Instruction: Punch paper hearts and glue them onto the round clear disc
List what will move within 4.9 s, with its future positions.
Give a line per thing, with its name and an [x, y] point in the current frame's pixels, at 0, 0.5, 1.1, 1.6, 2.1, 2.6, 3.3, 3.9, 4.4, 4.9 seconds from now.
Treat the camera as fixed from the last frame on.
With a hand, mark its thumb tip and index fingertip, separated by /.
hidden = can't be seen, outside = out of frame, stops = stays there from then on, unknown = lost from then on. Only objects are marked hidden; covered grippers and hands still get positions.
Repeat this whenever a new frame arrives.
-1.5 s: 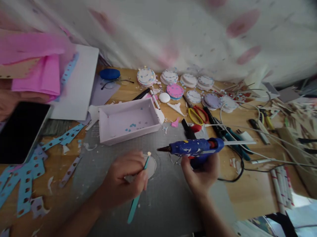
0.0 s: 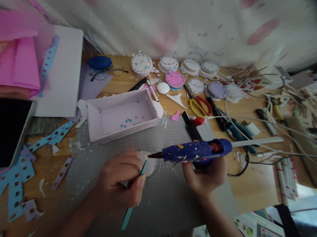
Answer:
blue hot glue gun: [196, 151] [248, 151] [232, 154] stops
teal tweezers: [135, 193] [129, 200] [135, 194] [141, 178] [197, 173] [189, 173] [183, 170] stops
tiny pale yellow paper heart: [147, 157] [143, 153] [140, 148] [155, 151] [168, 153] [162, 161] hidden hidden hidden hidden
left hand: [144, 170]/[136, 197] [139, 169]/[133, 199] [139, 166]/[140, 192] [143, 159]/[135, 183] [147, 177]/[157, 146] [146, 168]/[151, 147] [147, 166]/[156, 149] stops
right hand: [185, 154]/[193, 147] [224, 153]/[240, 157] [171, 184]/[178, 187] [146, 175]/[146, 185] [192, 163]/[201, 173] [180, 168]/[194, 173] [172, 166]/[184, 167] stops

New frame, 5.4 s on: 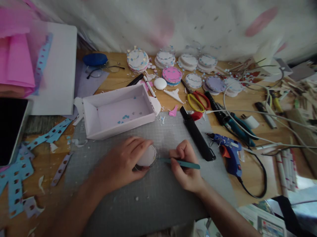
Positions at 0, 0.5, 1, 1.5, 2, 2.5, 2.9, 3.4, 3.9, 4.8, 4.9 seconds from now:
teal tweezers: [180, 163] [180, 163] [181, 163] [179, 163] [188, 160] [193, 159] [199, 155] [311, 151] [169, 164] [199, 148] [182, 143]
round clear disc with white center: [147, 155] [147, 155] [147, 155] [146, 156] [146, 159] [153, 193] [153, 193] [145, 162] [140, 160] [145, 169] [145, 169]
pale lilac box of paper hearts: [119, 111] [119, 111] [119, 111] [119, 111] [119, 111] [119, 111] [122, 119] [124, 118] [121, 119] [130, 122] [130, 123]
left hand: [145, 162]/[153, 144] [145, 162]/[153, 144] [145, 162]/[153, 144] [145, 162]/[153, 144] [144, 163]/[154, 144] [133, 147]/[130, 118] [142, 149]/[137, 138] [137, 149]/[137, 134] [134, 156]/[137, 134] [148, 163]/[142, 142] [148, 163]/[142, 143]
right hand: [170, 160]/[181, 161] [169, 160]/[181, 161] [170, 160]/[181, 161] [168, 161]/[180, 161] [179, 155]/[191, 157] [189, 152]/[197, 156] [195, 151]/[198, 150] [294, 151]/[291, 143] [154, 168]/[156, 162] [187, 144]/[177, 135] [170, 140]/[168, 129]

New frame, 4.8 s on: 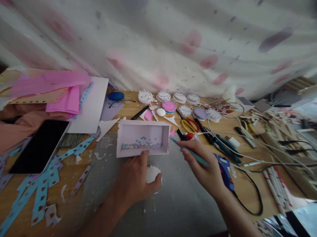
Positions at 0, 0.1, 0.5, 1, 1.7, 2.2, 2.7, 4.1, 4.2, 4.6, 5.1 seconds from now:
teal tweezers: [191, 153] [180, 150] [162, 144] [154, 143] [184, 148] [188, 152] [187, 154] [162, 149] [161, 148] [183, 150] [177, 159]
round clear disc with white center: [154, 177] [154, 177] [154, 177] [154, 177] [154, 177] [150, 177] [145, 177] [143, 172] stops
pale lilac box of paper hearts: [143, 138] [143, 139] [142, 139] [141, 139] [143, 133] [147, 135] [147, 135] [142, 139] [142, 140] [144, 130] [143, 132]
tiny blue paper heart: hidden hidden hidden hidden hidden hidden hidden hidden hidden [162, 145] [157, 156]
left hand: [156, 172]/[151, 154] [156, 172]/[151, 155] [155, 172]/[150, 156] [155, 172]/[151, 156] [149, 166]/[148, 141] [142, 183]/[151, 163] [140, 184]/[143, 159] [141, 172]/[140, 152] [141, 172]/[140, 152] [141, 165]/[143, 141] [146, 162]/[149, 158]
right hand: [183, 151]/[176, 145] [172, 149]/[170, 142] [157, 144]/[156, 144] [152, 142]/[152, 146] [182, 145]/[180, 147] [183, 148]/[181, 150] [182, 151]/[180, 152] [159, 146]/[158, 149] [158, 145]/[158, 149] [176, 148]/[176, 150] [172, 157]/[172, 159]

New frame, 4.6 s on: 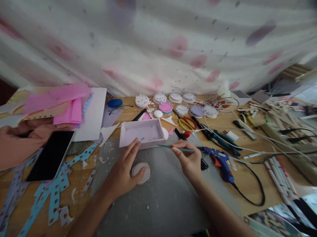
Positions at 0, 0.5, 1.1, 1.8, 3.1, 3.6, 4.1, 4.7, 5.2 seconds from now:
blue hot glue gun: [220, 157] [220, 157] [220, 157] [220, 157] [219, 158] [226, 152] [178, 155] stops
teal tweezers: [178, 149] [173, 157] [171, 157] [174, 155] [137, 187] [140, 190] [141, 187] stops
tiny blue paper heart: [158, 145] [155, 156] [151, 158] [156, 155] [141, 157] [145, 161] [146, 161] stops
left hand: [142, 166]/[142, 144] [146, 162]/[148, 159] [143, 161]/[149, 163] [142, 161]/[149, 162] [140, 165]/[138, 181] stops
right hand: [171, 147]/[172, 149] [168, 156]/[169, 158] [166, 158]/[167, 158] [170, 154]/[170, 156] [211, 164]/[226, 166] [210, 160]/[223, 158] [176, 160]/[179, 161] stops

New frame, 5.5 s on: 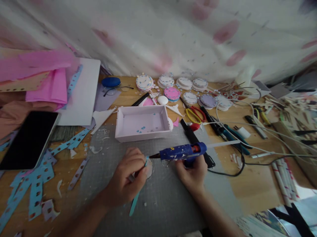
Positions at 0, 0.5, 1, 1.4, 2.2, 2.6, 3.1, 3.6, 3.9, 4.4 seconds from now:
blue hot glue gun: [183, 153] [183, 152] [182, 152] [239, 149] [237, 147] stops
teal tweezers: [139, 188] [138, 188] [138, 189] [137, 190] [139, 223] [173, 225] [188, 186] [182, 158] [178, 154] [174, 155]
tiny blue paper heart: [147, 158] [147, 157] [147, 157] [145, 155] [138, 170] [165, 169] [168, 157] [163, 156] [161, 155] [155, 157]
left hand: [146, 165]/[138, 181] [146, 165]/[138, 180] [146, 165]/[138, 182] [143, 162]/[136, 182] [139, 181]/[137, 211] [168, 179]/[164, 206] [168, 168]/[160, 190] [147, 170]/[150, 153] [148, 174]/[149, 151] [151, 177]/[153, 154]
right hand: [180, 156]/[183, 158] [180, 156]/[182, 157] [180, 154]/[183, 153] [219, 151]/[231, 156] [241, 163]/[257, 168] [173, 203]/[178, 217] [174, 177]/[185, 191] [174, 154]/[178, 157] [170, 152]/[174, 155] [166, 156]/[171, 156]

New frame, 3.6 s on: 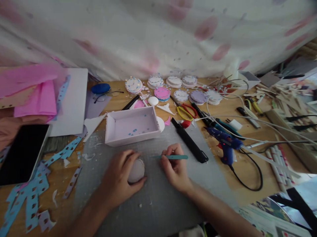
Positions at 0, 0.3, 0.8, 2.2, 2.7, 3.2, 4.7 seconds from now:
teal tweezers: [171, 157] [167, 154] [165, 155] [165, 157] [165, 159] stops
tiny blue paper heart: [154, 157] [152, 157] [146, 159] [146, 161] stops
left hand: [141, 173]/[141, 155] [142, 177]/[140, 154] [145, 179]/[144, 156] stops
right hand: [164, 154]/[168, 157] [160, 152]/[164, 155] [157, 157]/[162, 157] [157, 158]/[162, 158] [158, 159]/[162, 160] [156, 164]/[159, 163] [156, 163]/[160, 162]

